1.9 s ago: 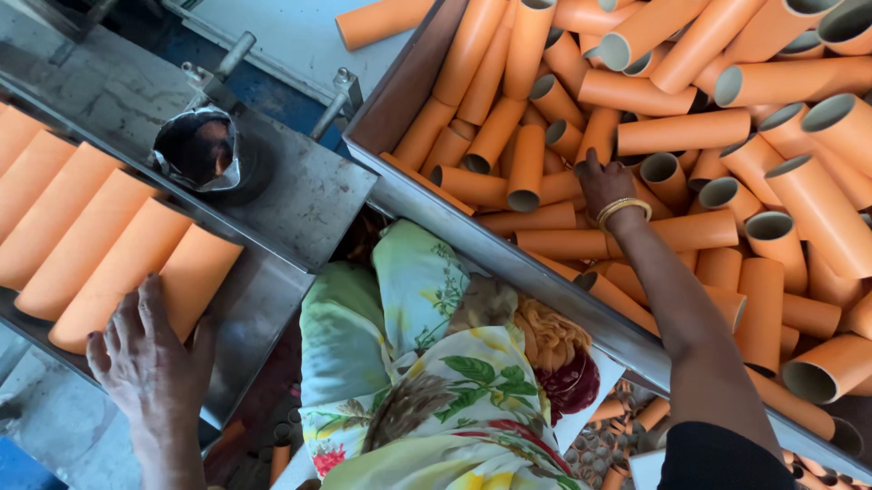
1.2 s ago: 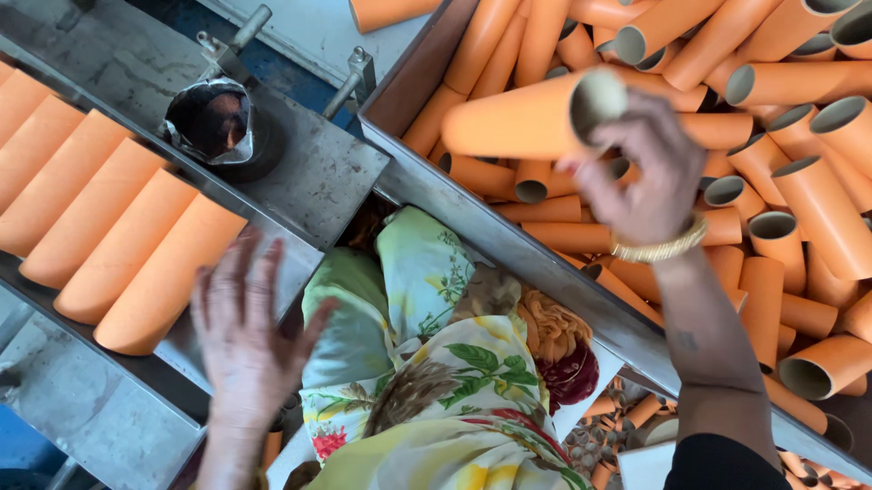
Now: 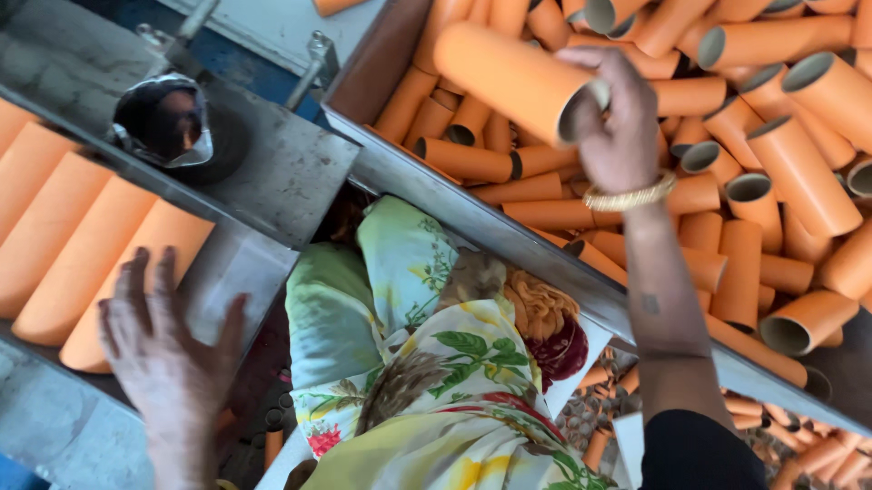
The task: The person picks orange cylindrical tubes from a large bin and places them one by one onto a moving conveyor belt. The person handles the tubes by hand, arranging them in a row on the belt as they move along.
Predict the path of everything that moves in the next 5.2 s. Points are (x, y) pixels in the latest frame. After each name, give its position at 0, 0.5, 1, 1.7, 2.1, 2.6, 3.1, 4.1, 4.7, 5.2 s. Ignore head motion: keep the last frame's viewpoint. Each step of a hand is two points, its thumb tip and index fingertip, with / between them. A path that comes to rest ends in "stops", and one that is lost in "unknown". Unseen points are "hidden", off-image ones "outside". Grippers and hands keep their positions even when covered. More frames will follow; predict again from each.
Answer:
orange tube: (139, 283) (91, 187) stops
orange tube: (518, 82) (306, 283) (171, 261) (102, 229) stops
orange tube: (674, 197) (674, 197) (647, 196) (394, 289) (189, 270) (170, 257) (124, 262) stops
orange tube: (668, 261) (668, 261) (668, 261) (668, 261) (652, 259) (653, 254) (572, 198) (155, 283) (188, 279) (144, 265)
left hand: (240, 302)/(165, 256) (303, 328)/(261, 265) (181, 321)/(123, 294) (388, 333)/(360, 257) (204, 318)/(143, 274) (209, 308)/(143, 272) (435, 317)/(430, 268) (182, 311)/(120, 285) (186, 313)/(123, 294) (102, 363)/(64, 335)
right hand: (596, 102)/(570, 58) (588, 181)/(593, 141) (689, 180)/(696, 149) (437, 327)/(411, 326) (665, 249)/(679, 209) (671, 267)/(686, 224) (607, 249)/(648, 184) (640, 131)/(645, 107) (617, 80)/(638, 23) (348, 217)/(331, 181)

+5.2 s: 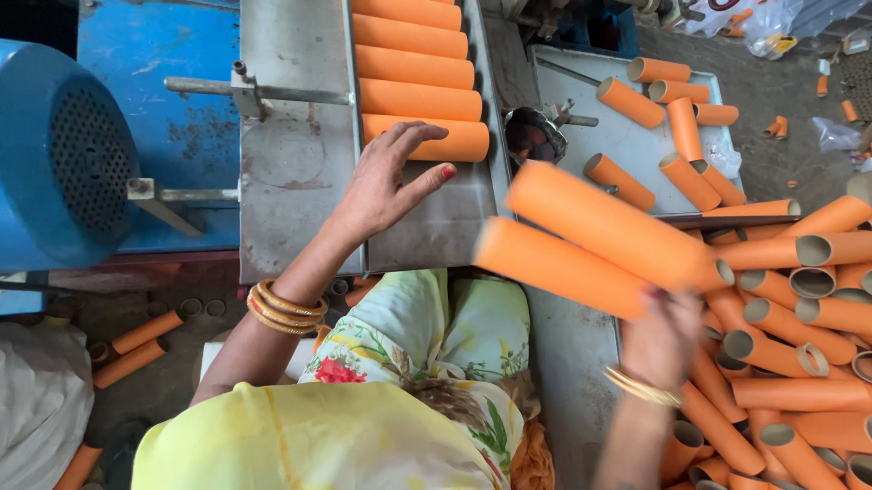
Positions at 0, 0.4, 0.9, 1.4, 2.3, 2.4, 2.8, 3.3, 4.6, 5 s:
orange tube: (613, 227) (436, 175) (442, 153) (430, 119) (444, 36) stops
orange tube: (565, 268) (452, 224) (463, 202) (452, 173) (455, 68) stops
orange tube: hidden hidden hidden hidden (768, 394) (733, 364) (531, 225) (472, 157) (459, 105) (459, 105)
orange tube: hidden hidden hidden hidden (657, 359) (657, 359) (657, 359) (662, 355) (489, 184) (494, 183)
left hand: (450, 176)/(440, 133) (444, 257)/(462, 168) (459, 228)/(469, 157) (460, 207)/(470, 146) (545, 303)/(587, 245) (578, 344)/(636, 292) (501, 253)/(552, 195) (456, 187)/(467, 140) (454, 203)/(470, 152) (458, 200)/(468, 153)
right hand: (650, 293)/(667, 269) (489, 222)/(495, 191) (659, 361)/(667, 349) (573, 435)/(578, 430) (788, 456)/(803, 419) (762, 433)/(781, 399) (667, 333)/(683, 318) (671, 349)/(683, 330) (585, 285)/(616, 265) (589, 296)/(597, 279)

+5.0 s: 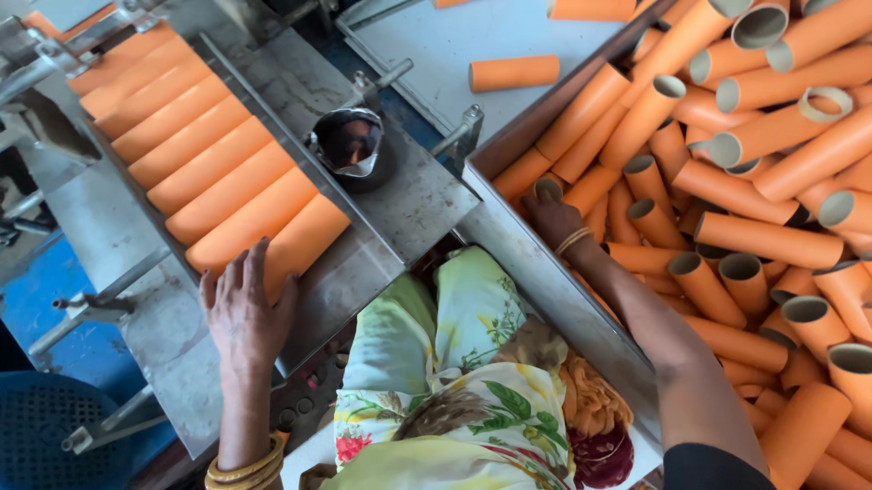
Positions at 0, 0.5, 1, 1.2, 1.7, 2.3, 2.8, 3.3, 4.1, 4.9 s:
orange tube: (302, 242) (258, 246) (235, 227) (235, 227) (235, 227) (235, 227) (235, 227) (235, 227) (235, 227) hidden
orange tube: hidden (600, 216) (407, 349) (328, 312) (260, 239) (309, 181) stops
orange tube: hidden (630, 173) (442, 277) (477, 261) (487, 268) (348, 242) (294, 223) (291, 221) (272, 183) (272, 183)
orange tube: hidden hidden hidden hidden hidden hidden (641, 244) (653, 162) (330, 222) (321, 223)
left hand: (292, 276)/(261, 240) (298, 282)/(271, 246) (432, 355)/(433, 299) (360, 319)/(356, 264) (322, 280)/(283, 222) (330, 289)/(311, 224) (289, 268)/(253, 221) (327, 270)/(291, 218) (296, 271)/(264, 221) (301, 262)/(271, 231)
right hand: (530, 221)/(527, 200) (680, 193)/(683, 158) (540, 297)/(551, 275) (561, 280)/(570, 262) (561, 308)/(569, 292) (598, 232)/(594, 216) (616, 278)/(632, 248) (654, 202)/(645, 180) (581, 261)/(584, 238) (654, 205)/(706, 167)

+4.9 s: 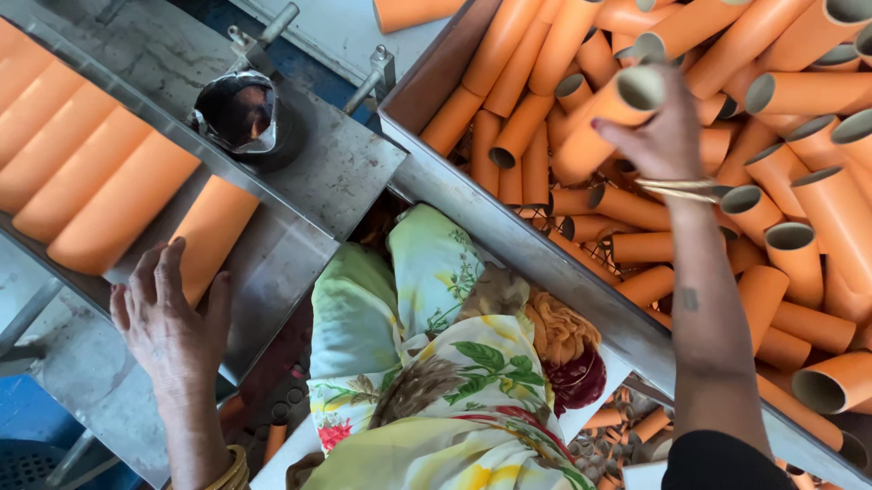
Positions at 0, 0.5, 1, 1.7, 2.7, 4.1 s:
orange tube: (208, 237) (164, 211) stops
orange tube: (606, 125) (406, 351) (213, 241) (170, 205) stops
orange tube: hidden (476, 393) (472, 310) (324, 267) (180, 243) (149, 220)
orange tube: hidden hidden hidden hidden (624, 127) (209, 233)
left hand: (226, 275)/(179, 250) (398, 389)/(376, 291) (223, 279)/(164, 247) (322, 318)/(281, 250) (256, 290)/(203, 248) (230, 274)/(173, 239)
right hand: (592, 127)/(638, 74) (528, 427)/(483, 320) (502, 342)/(500, 254) (509, 210)/(509, 168) (652, 142)/(658, 133) (647, 127)/(653, 107)

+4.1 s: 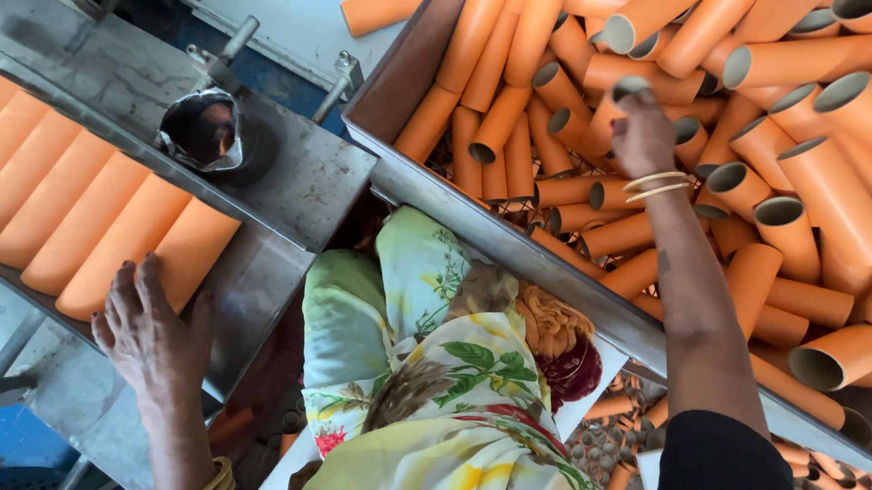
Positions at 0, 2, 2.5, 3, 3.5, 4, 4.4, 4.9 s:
orange tube: (191, 255) (85, 222) stops
orange tube: (613, 112) (102, 233) stops
orange tube: hidden hidden (128, 300) (144, 252) (156, 245) (141, 248) (70, 229) (70, 229)
orange tube: hidden hidden (202, 315) (204, 272) (207, 270) (195, 268) (114, 253) (114, 253)
orange tube: hidden hidden hidden hidden (623, 234) (591, 145) (354, 268) (174, 266)
left hand: (210, 294)/(148, 264) (150, 311)/(94, 295) (194, 349)/(107, 315) (215, 314)/(153, 279) (215, 311)/(155, 280) (220, 311)/(159, 280) (346, 313)/(274, 248) (189, 308)/(115, 263)

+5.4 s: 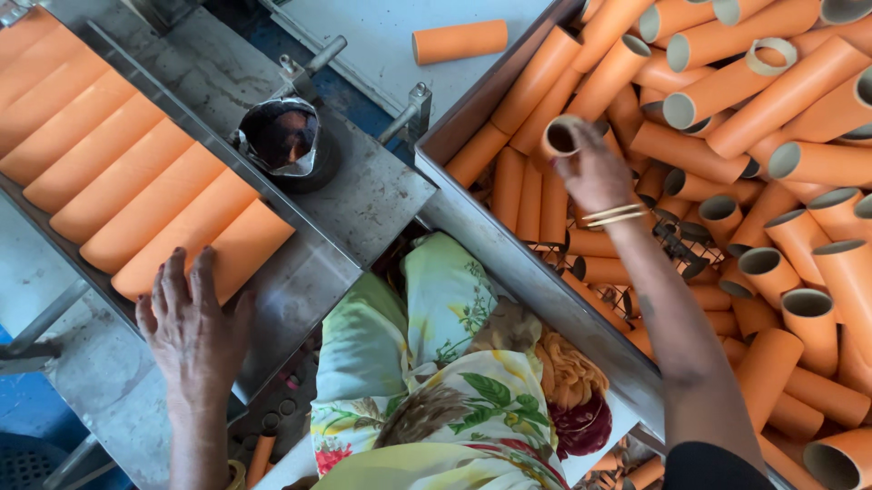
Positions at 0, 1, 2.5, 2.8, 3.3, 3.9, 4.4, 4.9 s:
orange tube: (243, 252) (181, 232) hidden hidden hidden hidden hidden hidden
orange tube: (561, 140) (235, 252) (165, 237) stops
orange tube: hidden hidden (384, 186) (185, 320) (192, 266) (182, 232) (185, 196) (185, 196)
orange tube: hidden hidden (376, 259) (204, 373) (220, 296) (224, 252) (214, 222) (214, 222)
orange tube: hidden hidden hidden hidden (626, 97) (727, 73) (551, 78) (297, 208)
left hand: (251, 294)/(204, 247) (251, 283)/(195, 239) (223, 305)/(166, 279) (285, 342)/(205, 283) (269, 315)/(209, 266) (260, 306)/(210, 266) (349, 296)/(293, 232) (290, 282)/(234, 216)
right hand: (554, 161)/(571, 119) (596, 79)/(624, 12) (491, 187)/(495, 171) (309, 270)/(295, 247) (353, 233)/(337, 194) (687, 137)/(698, 121) (589, 156)/(597, 117) (527, 172)/(526, 144)

